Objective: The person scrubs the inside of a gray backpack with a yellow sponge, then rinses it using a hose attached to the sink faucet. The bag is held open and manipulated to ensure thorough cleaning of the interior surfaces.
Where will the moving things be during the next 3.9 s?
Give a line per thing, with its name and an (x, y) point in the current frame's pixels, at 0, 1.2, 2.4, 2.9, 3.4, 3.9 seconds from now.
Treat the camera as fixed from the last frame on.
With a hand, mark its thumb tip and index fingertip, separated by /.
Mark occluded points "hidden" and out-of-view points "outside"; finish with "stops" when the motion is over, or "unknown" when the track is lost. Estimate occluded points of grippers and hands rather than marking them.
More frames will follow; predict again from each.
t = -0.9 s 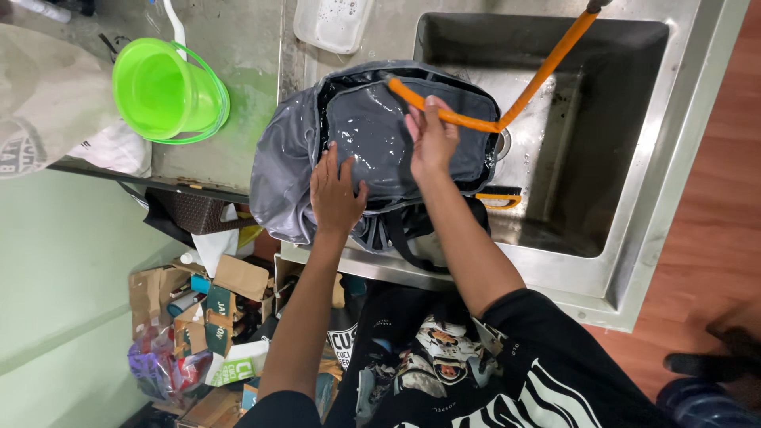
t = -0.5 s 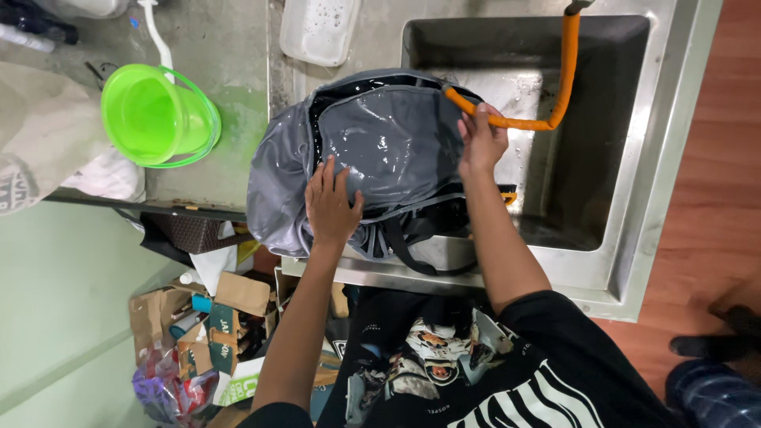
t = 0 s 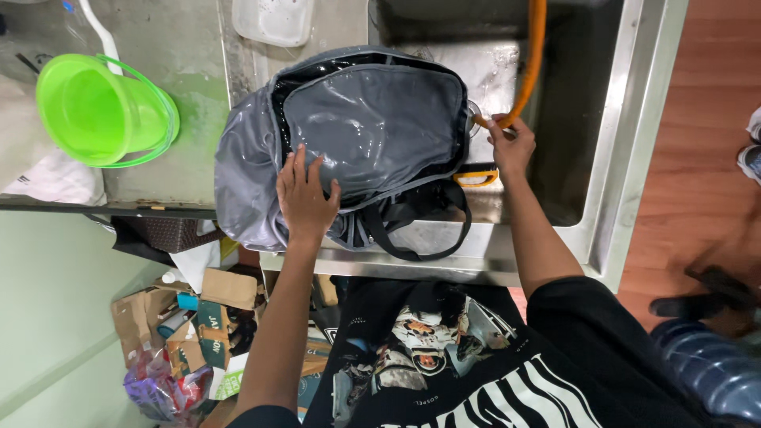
gray backpack: (345, 145) (337, 147) (335, 189) (339, 201) (278, 235) (249, 257)
orange hose: (531, 69) (489, 137) (496, 11) stops
left hand: (333, 183)/(320, 161) (359, 211)/(357, 208) (343, 272)/(337, 279) (277, 208)/(219, 176) (143, 282)/(117, 252) (98, 296)/(82, 288)
right hand: (489, 118)/(495, 114) (430, 174)/(433, 171) (390, 117)/(385, 56) (416, 137)/(402, 130) (428, 111)/(398, 101) (425, 171)/(354, 151)

